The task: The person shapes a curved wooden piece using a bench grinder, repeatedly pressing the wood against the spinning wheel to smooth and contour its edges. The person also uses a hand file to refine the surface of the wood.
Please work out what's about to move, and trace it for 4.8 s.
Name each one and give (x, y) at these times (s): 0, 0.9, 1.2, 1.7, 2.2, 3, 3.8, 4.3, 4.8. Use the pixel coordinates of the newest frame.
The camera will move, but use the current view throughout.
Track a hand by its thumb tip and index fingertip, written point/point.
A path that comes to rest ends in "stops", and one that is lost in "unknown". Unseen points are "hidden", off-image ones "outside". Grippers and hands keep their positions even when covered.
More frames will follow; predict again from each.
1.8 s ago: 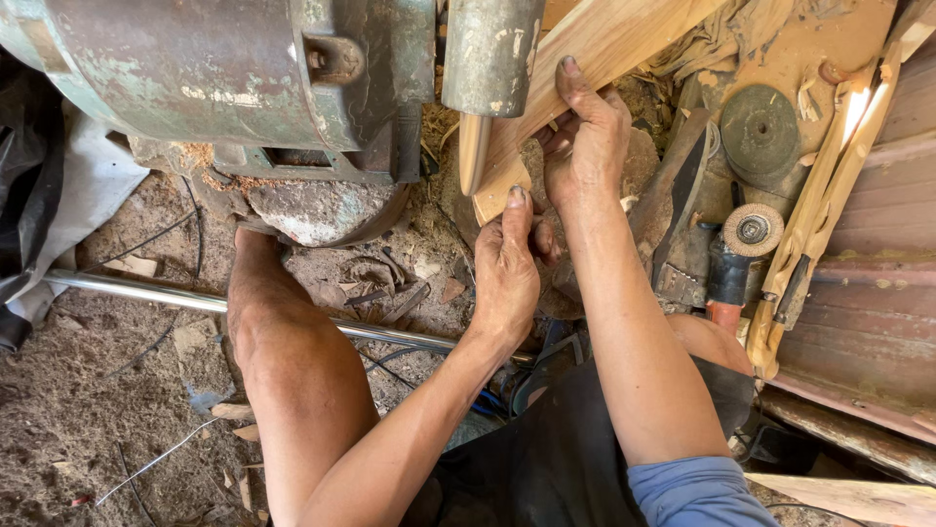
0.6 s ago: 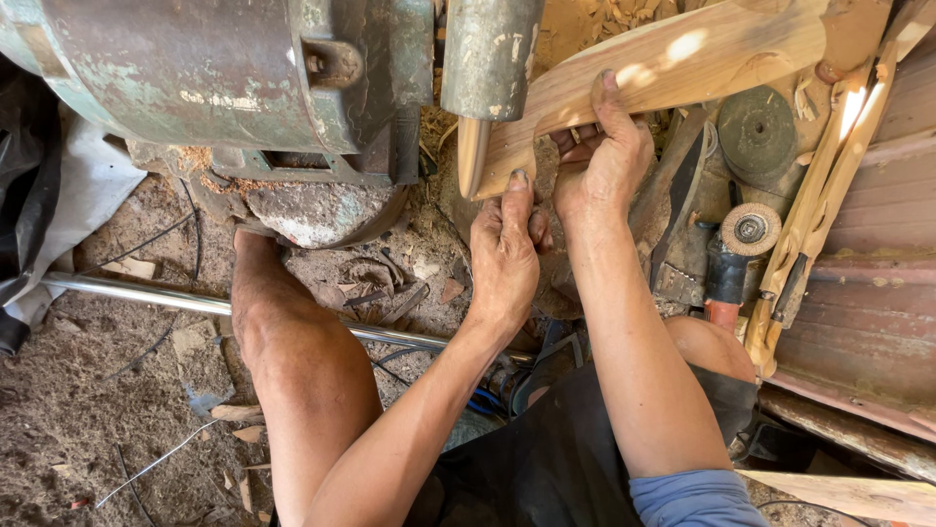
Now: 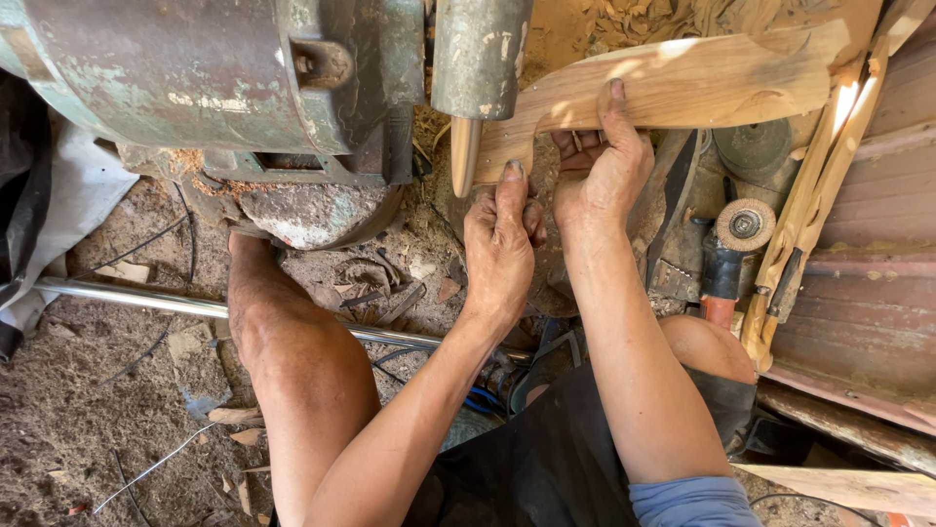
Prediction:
curved wooden sheath piece: (665, 85) (647, 62) (621, 52) (616, 44) (638, 56) (607, 61) (670, 156) (704, 200) (689, 301)
left hand: (513, 167)/(528, 207) (507, 175)/(528, 211) (517, 185)/(533, 233) (508, 177)/(532, 217) (506, 166)/(531, 202) (545, 221)/(556, 258) (603, 315)/(589, 264) (563, 296)/(569, 268) (561, 282)/(575, 270)
right hand: (623, 95)/(616, 89) (602, 84)/(604, 81) (589, 77)/(592, 73) (585, 72)/(577, 70) (598, 75)/(598, 75) (598, 88)/(590, 79) (733, 156)/(582, 132) (735, 198)/(628, 169) (628, 297)/(603, 263)

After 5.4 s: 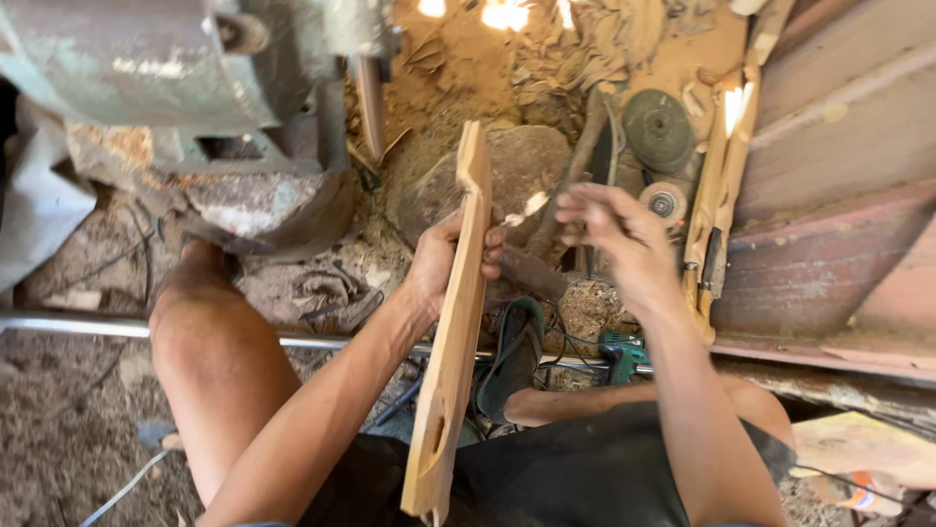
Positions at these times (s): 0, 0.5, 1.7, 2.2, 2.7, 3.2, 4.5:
curved wooden sheath piece: (456, 322) (448, 311) (458, 269) (444, 263) (444, 264) (430, 258) (475, 265)
left hand: (468, 207)/(494, 219) (474, 255)/(497, 270) (460, 252)/(451, 249) (447, 264)/(438, 252) (444, 263)/(435, 253) (433, 257)/(410, 247) (468, 247)/(467, 245)
right hand: (586, 216)/(571, 191) (549, 168)/(540, 165) (450, 120)/(441, 128) (436, 133)/(434, 147) (427, 133)/(419, 140) (421, 125)/(412, 132) (407, 135)/(396, 132)

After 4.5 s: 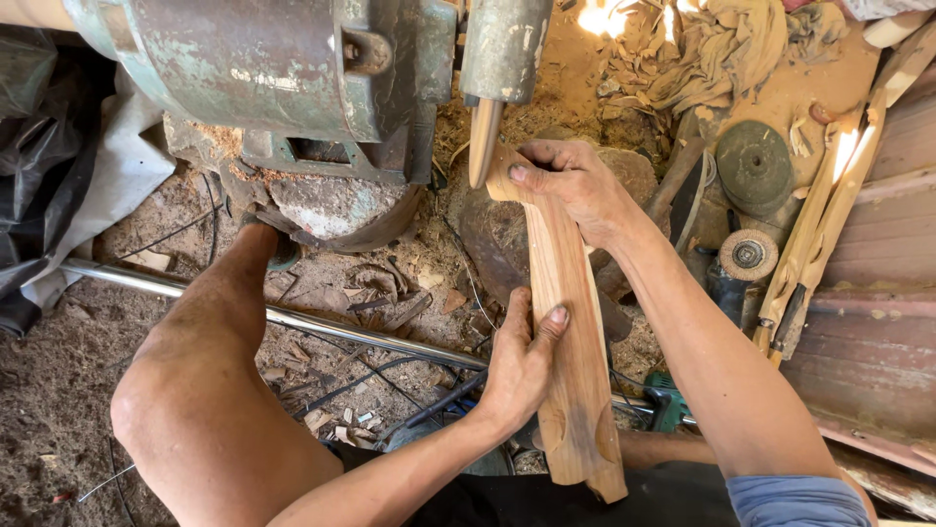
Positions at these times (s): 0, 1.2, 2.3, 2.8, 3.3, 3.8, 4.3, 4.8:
curved wooden sheath piece: (567, 322) (421, 294) (321, 307) (262, 231) (149, 240) (143, 241) (234, 282) (506, 332)
left hand: (564, 305)/(557, 294) (436, 280)/(438, 274) (458, 442)/(447, 408) (199, 234)/(166, 172) (90, 260)/(47, 194) (83, 255)/(57, 218) (212, 348)/(229, 305) (466, 386)/(476, 356)
right hand: (515, 172)/(499, 163) (538, 157)/(530, 158) (600, 331)/(584, 330) (443, 483)/(429, 440) (448, 447)/(441, 418) (447, 446)/(440, 417) (461, 416)/(453, 385) (564, 364)/(551, 287)

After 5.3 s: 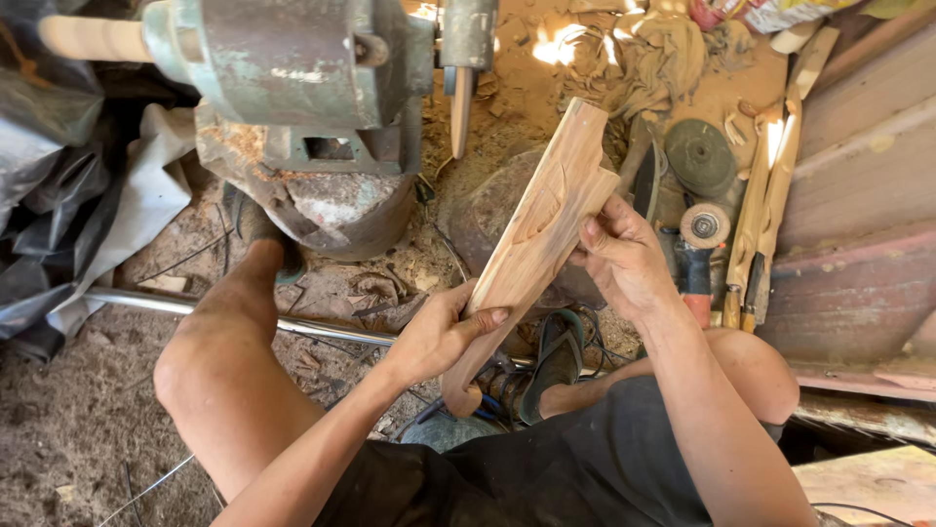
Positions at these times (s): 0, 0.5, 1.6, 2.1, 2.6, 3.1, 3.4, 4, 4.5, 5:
curved wooden sheath piece: (529, 242) (559, 214) (566, 162) (572, 176) (588, 234) (612, 269) (689, 231) (610, 198) (520, 171) (503, 157)
left hand: (507, 314)/(504, 295) (513, 291)/(511, 275) (570, 309)/(548, 250) (534, 235)/(523, 218) (573, 230)/(593, 217) (602, 243)/(608, 242) (633, 228)/(633, 221) (543, 279)/(584, 284) (538, 252)/(558, 267) (518, 227)/(534, 242)
right hand: (588, 223)/(577, 187) (610, 197)/(559, 232) (590, 168)/(553, 187) (592, 193)/(548, 181) (581, 303)/(549, 263) (607, 302)/(574, 314) (688, 291)/(687, 235) (661, 149)/(633, 147) (526, 128)/(560, 123) (505, 113)/(517, 97)

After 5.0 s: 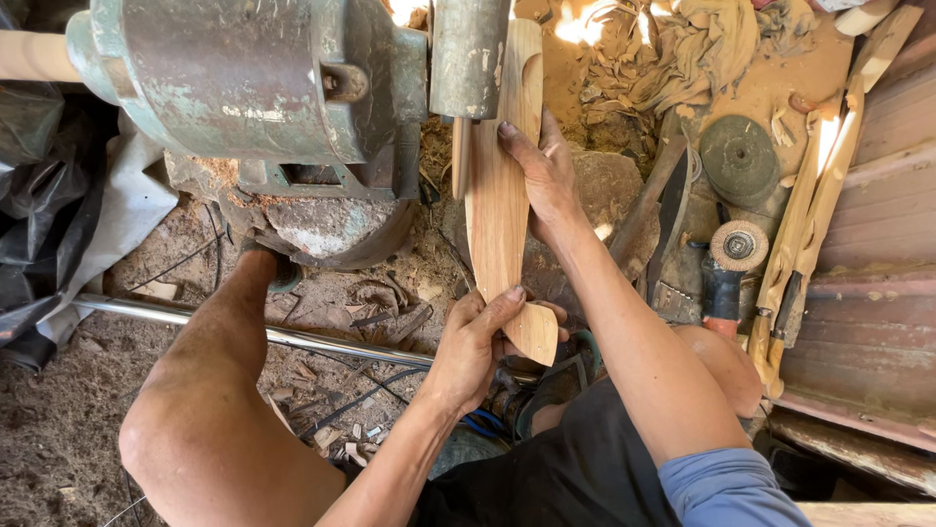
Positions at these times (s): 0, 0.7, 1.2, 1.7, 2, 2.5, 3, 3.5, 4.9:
curved wooden sheath piece: (500, 190) (500, 157) (505, 139) (507, 140) (500, 157) (504, 213) (648, 159) (574, 170) (517, 106)
left hand: (516, 287)/(536, 298) (511, 241)/(530, 249) (511, 212)/(529, 224) (510, 216)/(527, 227) (510, 239)/(527, 247) (520, 321)/(540, 328) (537, 401)/(502, 338) (573, 312)/(541, 290) (496, 196)/(510, 241)
right hand: (503, 133)/(520, 104) (514, 97)/(524, 72) (523, 72)/(531, 49) (522, 75)/(538, 58) (512, 94)/(521, 73) (519, 151)/(532, 125) (657, 184)/(677, 143) (617, 129)/(575, 120) (519, 93)/(542, 61)

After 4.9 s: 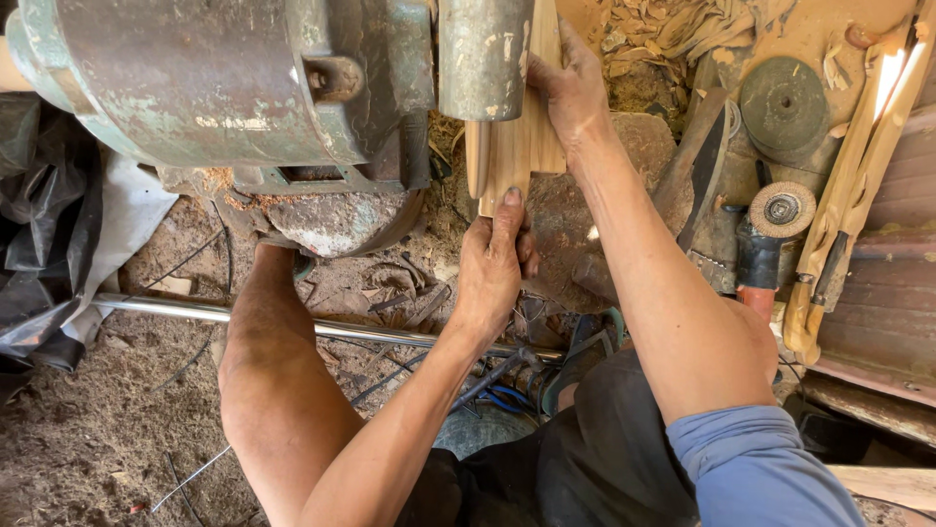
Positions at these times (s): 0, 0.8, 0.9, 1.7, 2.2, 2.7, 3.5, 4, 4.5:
curved wooden sheath piece: (529, 81) (529, 98) (527, 98) (541, 125) (593, 128) (547, 85) (546, 65) (544, 66) (537, 77)
left hand: (510, 195)/(527, 240) (502, 225)/(509, 278) (500, 231)/(510, 281) (522, 301)/(513, 325) (551, 288)/(526, 280) (530, 213)/(534, 258) (525, 189)/(528, 234) (520, 193)/(524, 233) (512, 203)/(514, 256)
right hand: (530, 62)/(555, 19) (513, 98)/(555, 55) (511, 101)/(555, 60) (563, 140)/(537, 125) (630, 106)/(568, 85) (538, 76)/(581, 21) (533, 59)/(575, 16) (526, 63)/(544, 18) (523, 81)/(551, 34)

